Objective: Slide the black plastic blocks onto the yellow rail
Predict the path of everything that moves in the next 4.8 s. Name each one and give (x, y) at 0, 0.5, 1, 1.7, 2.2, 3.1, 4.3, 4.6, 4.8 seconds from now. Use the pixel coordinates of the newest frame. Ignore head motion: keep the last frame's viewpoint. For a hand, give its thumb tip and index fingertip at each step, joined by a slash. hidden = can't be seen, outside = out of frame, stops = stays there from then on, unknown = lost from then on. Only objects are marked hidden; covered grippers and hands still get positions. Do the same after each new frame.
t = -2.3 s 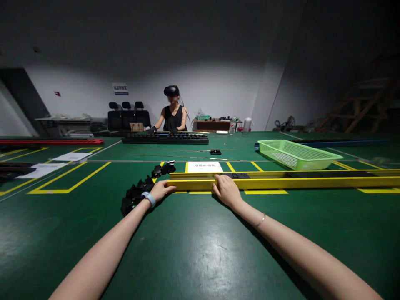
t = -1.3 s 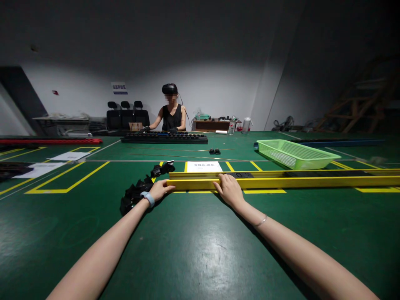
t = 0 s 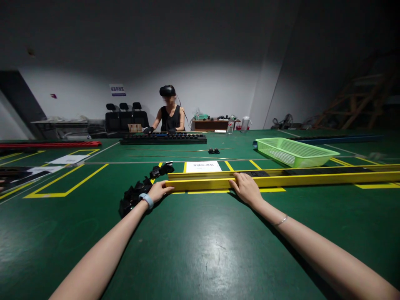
black plastic block: (258, 173) (264, 174) (271, 173) (279, 173) (287, 173) hidden hidden hidden hidden
left hand: (175, 188)/(174, 186) (175, 188)/(175, 185) (175, 188)/(175, 185) (175, 188)/(175, 185) (175, 188)/(175, 185) (175, 188)/(175, 187) (189, 184)/(191, 184) (189, 183)/(188, 184) (181, 175)/(181, 177)
right hand: (232, 181)/(234, 175) (238, 181)/(240, 174) (248, 179)/(250, 173) (255, 179)/(256, 175) (263, 178)/(263, 176) (275, 178)/(275, 178) (209, 182)/(209, 180) stops

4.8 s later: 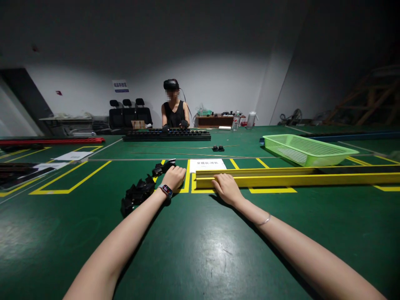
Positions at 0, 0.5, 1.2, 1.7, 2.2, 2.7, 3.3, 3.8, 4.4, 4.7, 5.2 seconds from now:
black plastic block: hidden hidden (175, 170) (175, 170) (187, 167) (191, 175) stops
left hand: (184, 174)/(184, 175) (178, 171)/(181, 163) (177, 172)/(175, 166) (178, 172)/(177, 169) (193, 173)/(190, 160) (196, 182)/(192, 170) (195, 180)/(190, 168) stops

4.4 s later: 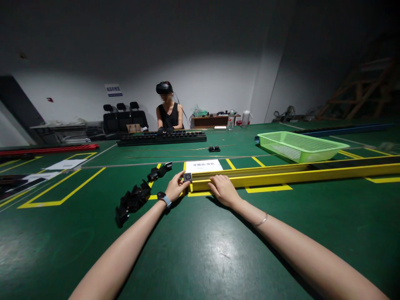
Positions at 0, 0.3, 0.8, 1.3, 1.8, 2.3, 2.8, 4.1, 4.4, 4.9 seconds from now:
black plastic block: (188, 177) (188, 178) (188, 177) (188, 177) (188, 177) (189, 178) (191, 177) (198, 176) (199, 176) (204, 176)
left hand: (189, 182)/(186, 172) (189, 182)/(187, 173) (189, 182)/(186, 173) (189, 182)/(187, 173) (189, 182)/(187, 174) (190, 183)/(187, 173) (191, 184)/(189, 174) (193, 186)/(194, 181) (195, 189)/(196, 181) (177, 178)/(181, 175)
right hand: (210, 184)/(210, 182) (210, 184)/(211, 182) (210, 184)/(211, 182) (210, 184)/(211, 182) (209, 184)/(210, 182) (210, 184)/(210, 182) (209, 184)/(210, 182) (207, 189)/(203, 178) stops

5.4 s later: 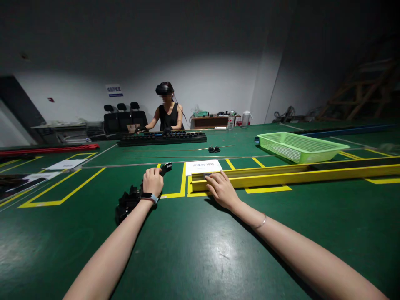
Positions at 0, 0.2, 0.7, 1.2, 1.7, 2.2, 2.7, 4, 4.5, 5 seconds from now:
black plastic block: hidden hidden hidden hidden hidden (155, 172) (160, 175) (161, 180) stops
left hand: (160, 175)/(162, 171) (161, 178)/(162, 171) (162, 179)/(160, 170) (163, 180)/(159, 172) (162, 180)/(159, 173) (164, 179)/(163, 175) (166, 180)/(165, 175) (196, 187)/(198, 181) stops

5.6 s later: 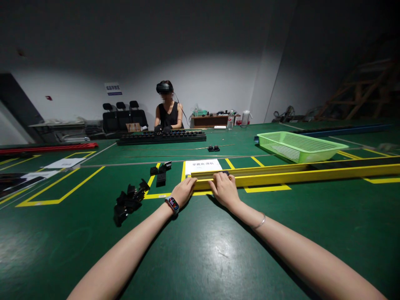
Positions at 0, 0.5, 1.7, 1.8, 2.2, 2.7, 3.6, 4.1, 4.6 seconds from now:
right hand: (211, 181)/(213, 179) (213, 180)/(216, 177) (216, 177)/(220, 177) (217, 177)/(221, 177) (219, 177)/(223, 177) (224, 181)/(223, 181) stops

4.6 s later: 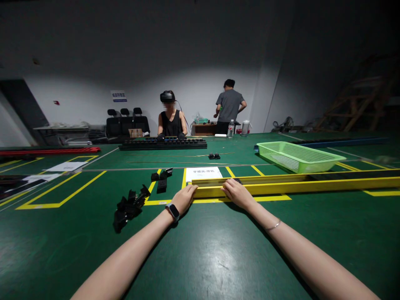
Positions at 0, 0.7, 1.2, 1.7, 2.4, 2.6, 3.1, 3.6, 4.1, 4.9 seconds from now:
right hand: (223, 189)/(224, 191) (228, 185)/(230, 186) (232, 183)/(234, 185) (239, 181)/(239, 185) (241, 181)/(240, 185) (241, 181)/(240, 185) (240, 181)/(240, 185) (241, 181)/(241, 185) (241, 181)/(241, 185) (249, 179)/(251, 184)

